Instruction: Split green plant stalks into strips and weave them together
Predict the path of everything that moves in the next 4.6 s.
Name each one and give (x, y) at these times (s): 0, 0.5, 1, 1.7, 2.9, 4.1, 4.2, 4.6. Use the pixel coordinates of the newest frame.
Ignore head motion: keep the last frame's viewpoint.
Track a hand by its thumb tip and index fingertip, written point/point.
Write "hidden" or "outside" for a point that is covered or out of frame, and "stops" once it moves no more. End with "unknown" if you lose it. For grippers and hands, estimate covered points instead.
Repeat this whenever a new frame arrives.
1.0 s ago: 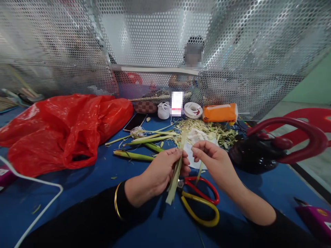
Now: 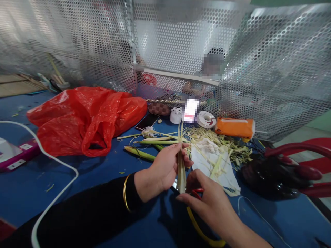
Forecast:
bunch of pale green leaf strips: (180, 162) (176, 157) (175, 169) (184, 176) (181, 168) (180, 166) stops
single pale green leaf strip: (217, 166) (217, 166) (209, 179) (199, 186) hidden hidden hidden hidden
left hand: (181, 144)/(187, 144) (178, 141)/(181, 142) (185, 148)/(188, 153) (197, 158)/(198, 165) (186, 152)/(189, 152) (181, 142)/(187, 150) stops
right hand: (178, 194)/(188, 189) (182, 196)/(189, 194) (220, 171)/(211, 171) (203, 168)/(207, 173) (181, 192)/(183, 196) (173, 204)/(186, 198) (176, 203)/(188, 198) (175, 201)/(186, 196)

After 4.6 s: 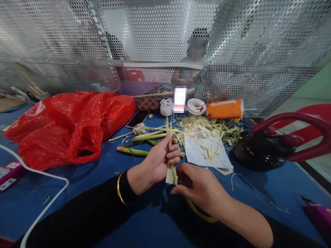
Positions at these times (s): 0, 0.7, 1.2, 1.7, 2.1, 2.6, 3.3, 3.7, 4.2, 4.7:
bunch of pale green leaf strips: (171, 157) (171, 157) (172, 155) (174, 147) (192, 152) (199, 152) (190, 158) (188, 159) (188, 161) (182, 163)
left hand: (170, 135)/(175, 142) (177, 138)/(179, 146) (180, 143)/(180, 149) (184, 144)/(184, 152) (197, 153)/(191, 168) (196, 153)/(194, 172) (198, 156)/(190, 163) (192, 156)/(188, 163) (190, 159)/(187, 164) (193, 158)/(190, 167)
right hand: (170, 191)/(180, 184) (170, 188)/(179, 184) (168, 188)/(180, 184) (183, 165)/(187, 170) (188, 153)/(185, 150) (203, 141)/(203, 145) (189, 157)/(195, 161) (193, 154)/(197, 160) (189, 155)/(193, 159) (191, 156)/(192, 162)

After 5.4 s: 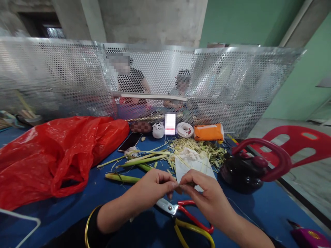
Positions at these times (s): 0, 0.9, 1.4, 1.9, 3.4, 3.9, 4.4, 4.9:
bunch of pale green leaf strips: (173, 187) (144, 214) (144, 195) (144, 209) (150, 196) (167, 176) (161, 192) (159, 172)
thin pale thread: (241, 210) (241, 210) (241, 210) (227, 202) (180, 171) (178, 174) (177, 176) (165, 173)
left hand: (179, 185)/(180, 195) (180, 190)/(175, 197) (167, 192)/(167, 199) (166, 203)/(165, 211) (173, 165)/(167, 172) (174, 171)/(172, 176) (181, 183)/(178, 186) (164, 161)/(166, 167)
right hand: (181, 184)/(181, 191) (183, 191)/(176, 189) (213, 168)/(206, 162) (235, 198)/(234, 199) (182, 170)/(183, 176) (182, 171)/(183, 179) (176, 167)/(182, 174) (174, 172)/(169, 177)

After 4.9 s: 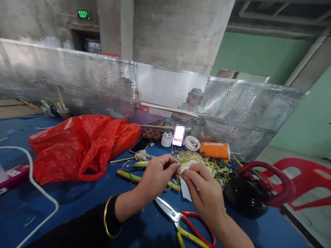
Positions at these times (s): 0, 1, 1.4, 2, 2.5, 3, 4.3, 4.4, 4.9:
bunch of pale green leaf strips: (173, 172) (169, 179) (185, 172) (172, 173) (175, 168) (180, 186) (176, 169) (177, 170) (182, 191)
thin pale thread: (180, 172) hidden hidden (178, 175) (183, 176) (188, 177) hidden hidden (190, 179)
left hand: (179, 164)/(180, 169) (187, 183)/(188, 188) (184, 172)/(185, 174) (181, 164)/(181, 165) (180, 167)/(183, 171) (184, 187)/(188, 194) (177, 166)/(181, 168) (178, 168)/(181, 170) (185, 193)/(190, 195)
right hand: (187, 175)/(182, 179) (189, 170)/(192, 185) (186, 168)/(189, 180) (188, 182)/(183, 189) (185, 189)/(175, 195) (194, 173)/(193, 184) (181, 184)/(177, 192) (181, 186)/(177, 196) (192, 168)/(191, 176)

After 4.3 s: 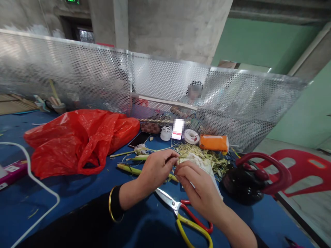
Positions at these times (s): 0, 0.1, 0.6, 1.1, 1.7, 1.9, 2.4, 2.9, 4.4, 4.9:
bunch of pale green leaf strips: (175, 162) (176, 162) (181, 182) (165, 182) (163, 160) (169, 169) (167, 190) (162, 184) (159, 206) outside
thin pale thread: hidden hidden (188, 170) (183, 167) (178, 164) (178, 164) (178, 164) (178, 164) hidden (166, 197)
left hand: (176, 159)/(179, 161) (177, 160)/(180, 162) (184, 184)/(188, 186) (183, 168)/(187, 169) (173, 156)/(178, 156) (177, 170)/(180, 172) (188, 177)/(189, 177) (178, 155)/(177, 156) (184, 169)/(176, 170) (172, 192)/(162, 189)
right hand: (180, 176)/(176, 183) (179, 178)/(175, 187) (190, 160)/(189, 167) (177, 167)/(183, 177) (185, 171)/(181, 180) (186, 171)/(180, 176) (186, 161)/(188, 169) (184, 169)/(181, 175) (177, 179)/(185, 189) (168, 198)/(173, 204)

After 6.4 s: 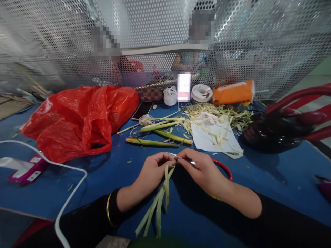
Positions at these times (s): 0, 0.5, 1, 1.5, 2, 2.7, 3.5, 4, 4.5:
bunch of pale green leaf strips: (160, 193) (162, 193) (161, 191) (162, 192) (164, 200) (168, 204) (168, 195) (169, 193) (169, 191)
thin pale thread: (176, 159) (176, 159) (176, 161) (174, 161) (181, 170) (182, 174) (178, 163) (178, 160) (178, 156)
left hand: (179, 161)/(175, 165) (175, 155)/(174, 160) (174, 154)/(172, 160) (174, 155)/(172, 159) (182, 170)/(179, 172) (184, 179)/(187, 178) (180, 157)/(177, 164) (179, 158)/(178, 159) (178, 161)/(176, 158)
right hand: (179, 160)/(176, 164) (179, 158)/(177, 164) (179, 157)/(180, 163) (179, 157)/(178, 163) (182, 157)/(184, 162) (178, 163)/(184, 169) (182, 158)/(184, 163) (179, 160)/(182, 165) (180, 159)/(182, 168)

